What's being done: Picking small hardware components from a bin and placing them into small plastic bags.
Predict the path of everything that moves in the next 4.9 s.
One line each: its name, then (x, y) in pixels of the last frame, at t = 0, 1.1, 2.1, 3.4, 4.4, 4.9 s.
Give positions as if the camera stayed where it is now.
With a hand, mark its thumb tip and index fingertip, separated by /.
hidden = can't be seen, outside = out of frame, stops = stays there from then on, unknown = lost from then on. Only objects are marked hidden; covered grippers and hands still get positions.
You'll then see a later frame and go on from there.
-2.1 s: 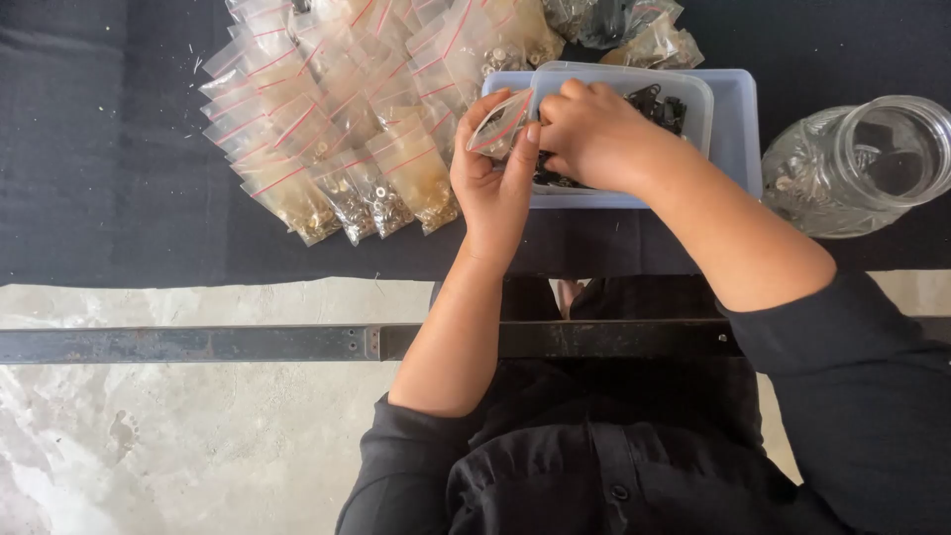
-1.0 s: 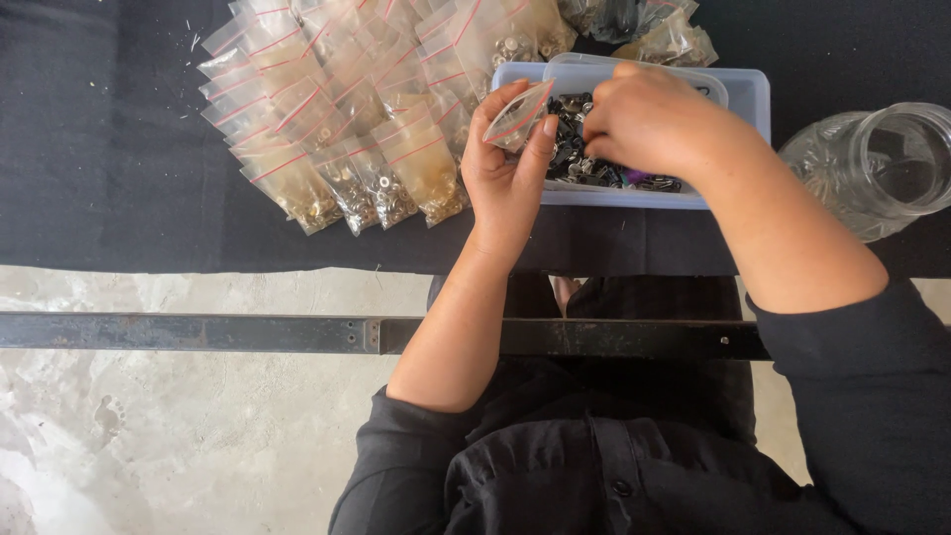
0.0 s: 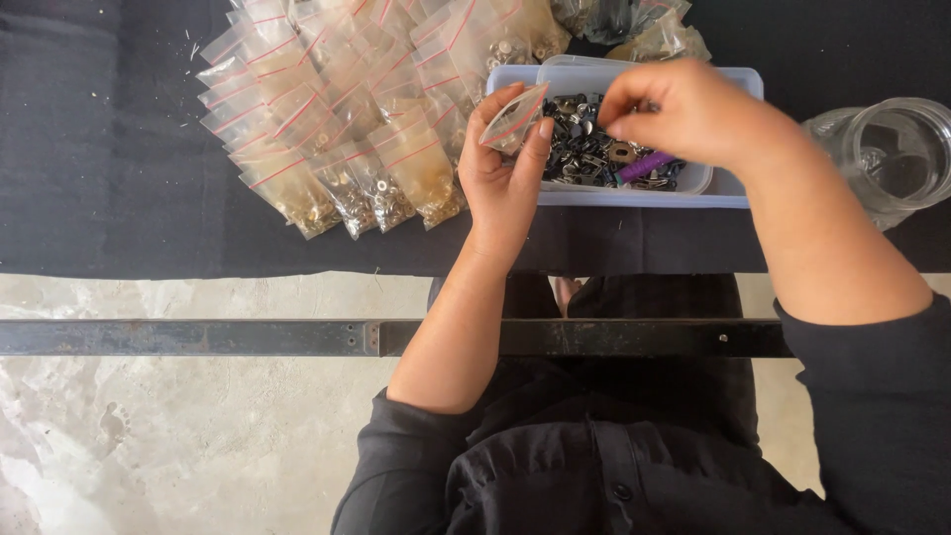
right hand: (615, 129)/(605, 125) (608, 115)/(630, 112) (575, 114)/(577, 113) (575, 111)/(580, 107) (637, 142)/(633, 163) (636, 100)/(629, 115)

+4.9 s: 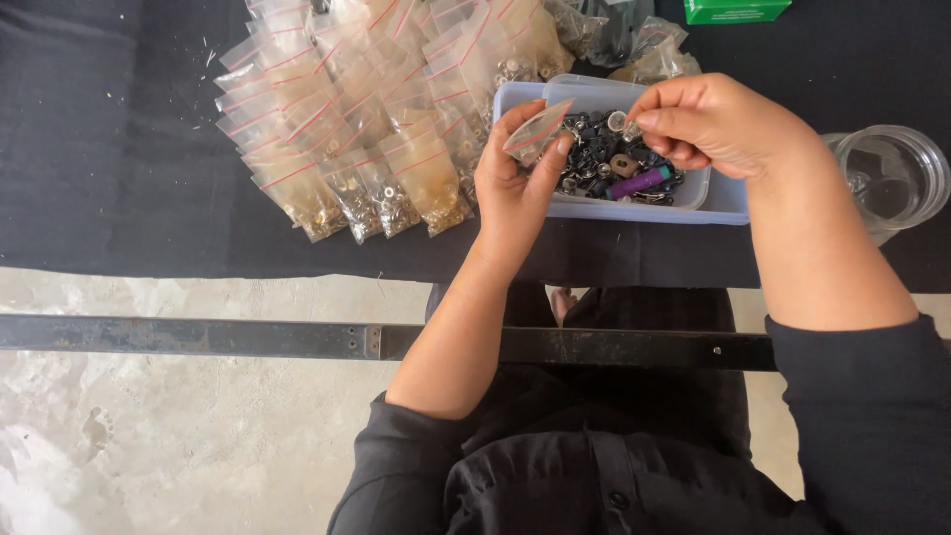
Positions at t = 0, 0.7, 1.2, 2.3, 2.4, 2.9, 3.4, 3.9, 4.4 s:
small zip bag of silver hooks: (536, 134) (570, 32) (566, 55) (570, 59) (571, 60) (577, 61) (634, 117) (632, 126) (635, 129)
left hand: (563, 142)/(539, 109) (570, 41)/(576, 13) (574, 76)/(567, 41) (577, 80)/(574, 45) (577, 79)/(577, 46) (581, 82)/(579, 31) (644, 136)/(644, 117) (649, 142)/(643, 120) (651, 144)/(651, 122)
right hand: (637, 119)/(631, 133) (676, 113)/(671, 128) (601, 135)/(589, 142) (632, 175)/(629, 170) (631, 176)/(625, 169) (665, 127)/(653, 125) (695, 85)/(698, 65) (676, 114)/(665, 96) (670, 139)/(648, 114)

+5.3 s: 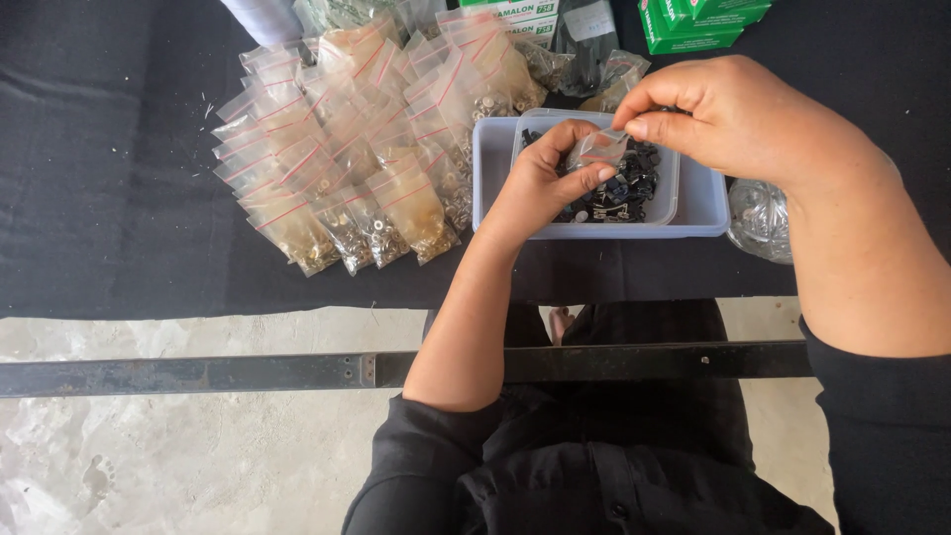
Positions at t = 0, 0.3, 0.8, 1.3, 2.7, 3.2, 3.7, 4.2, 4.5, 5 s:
small zip bag of silver hooks: (597, 152) (596, 154) (594, 150) (598, 148) (586, 151) (593, 153) (581, 150) (586, 150) (581, 146) (566, 130)
left hand: (611, 169)/(606, 149) (611, 170)/(605, 155) (608, 167)/(604, 148) (609, 168)/(611, 143) (600, 163)/(603, 140) (602, 168)/(607, 139) (594, 165)/(593, 135) (594, 163)/(597, 143) (593, 157)/(599, 135) (574, 142)/(582, 128)
right hand: (635, 129)/(617, 125) (633, 147)/(629, 131) (641, 127)/(619, 122) (646, 91)/(638, 86) (613, 128)/(614, 125) (621, 155)/(598, 124) (581, 533)/(586, 510) (657, 257)/(654, 262) (648, 237)/(654, 241) (667, 221)/(652, 235)

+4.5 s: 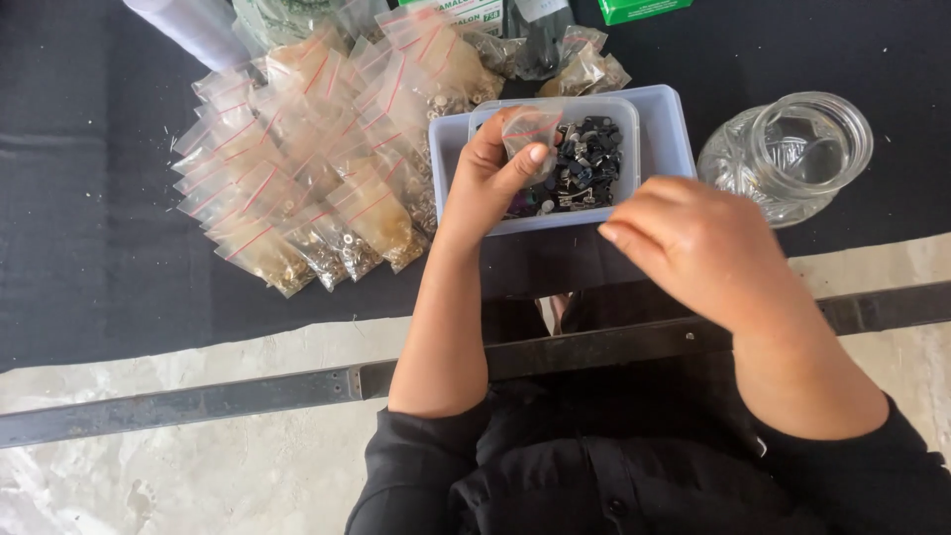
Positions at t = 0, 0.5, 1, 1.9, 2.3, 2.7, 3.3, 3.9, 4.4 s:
small zip bag of silver hooks: (530, 138) (511, 125) (510, 122) (510, 124) (511, 129) (536, 141) (545, 161) (537, 150) (545, 150)
left hand: (543, 148)/(548, 124) (519, 136)/(528, 120) (519, 134)/(527, 119) (520, 135)/(529, 118) (504, 130)/(527, 106) (545, 151)/(546, 127) (561, 172)/(563, 141) (544, 152)/(553, 118) (560, 161)/(555, 129)
right hand: (607, 226)/(614, 228) (637, 200)/(624, 216) (622, 167)/(611, 185) (630, 182)/(620, 190) (603, 183)/(621, 182) (605, 119)/(616, 118) (574, 153)/(586, 154) (586, 119)/(554, 98) (564, 112)/(559, 70)

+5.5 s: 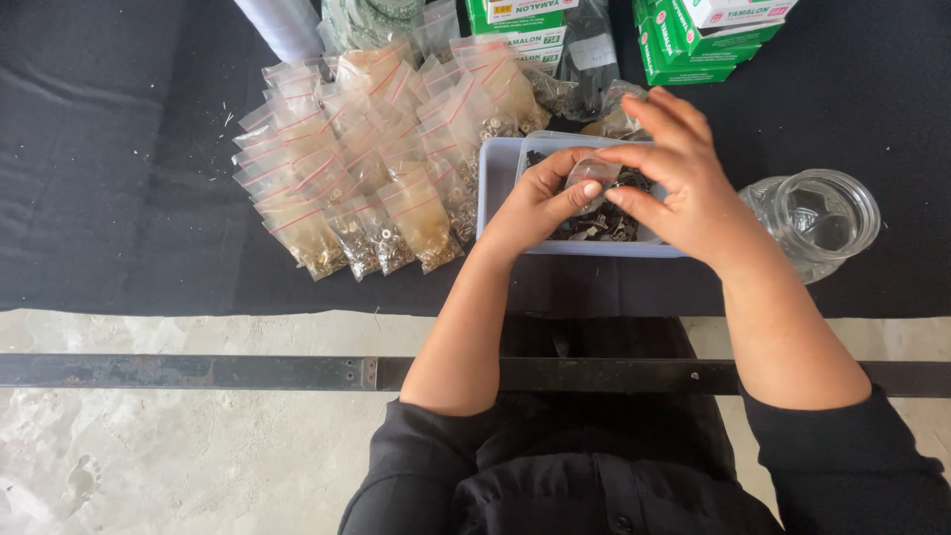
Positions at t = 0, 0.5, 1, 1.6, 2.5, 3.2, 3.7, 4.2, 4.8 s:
small zip bag of silver hooks: (593, 180) (598, 181) (603, 181) (606, 183) (638, 184) (675, 39) (613, 61) (642, 55) (684, 74)
left hand: (596, 185)/(609, 161) (619, 224)/(622, 178) (615, 219)/(616, 174) (599, 173)/(606, 174) (611, 215)/(614, 174) (605, 351)/(604, 286) (610, 370)/(621, 302) stops
right hand: (612, 191)/(605, 152) (624, 171)/(619, 175) (632, 162)/(632, 164) (621, 172)/(623, 168) (624, 186)/(636, 163) (695, 35)/(709, 12) (610, 56)/(611, 52) (662, 48)/(662, 35) (703, 65)/(684, 60)

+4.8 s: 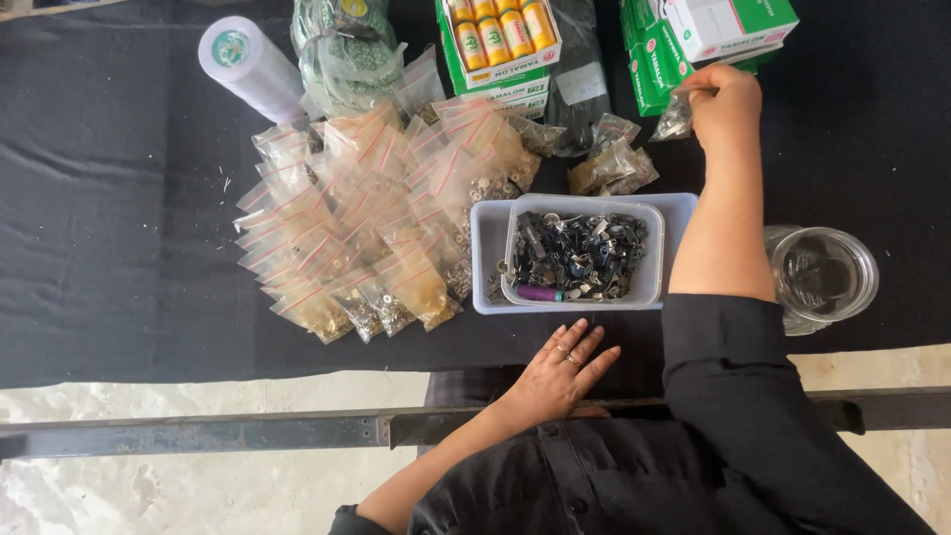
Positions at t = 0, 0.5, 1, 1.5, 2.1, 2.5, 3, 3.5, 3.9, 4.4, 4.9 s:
small zip bag of metal parts: (541, 137) (541, 137) (541, 137) (541, 137) (541, 137) (528, 129) (548, 115) (755, 71) (717, 101) stops
green and white cardboard box: (728, 22) (728, 22) (734, 4) (718, 11) (714, 20) stops
right hand: (699, 92)/(679, 87) (716, 95)/(722, 84) (828, 17)/(823, 22) (752, 47)/(756, 42) (734, 24)/(726, 16) (535, 133)/(541, 115) (564, 127)/(568, 107) (750, 104)/(743, 85) (718, 126)/(716, 112) (725, 139)/(721, 109) (719, 122)/(738, 103)

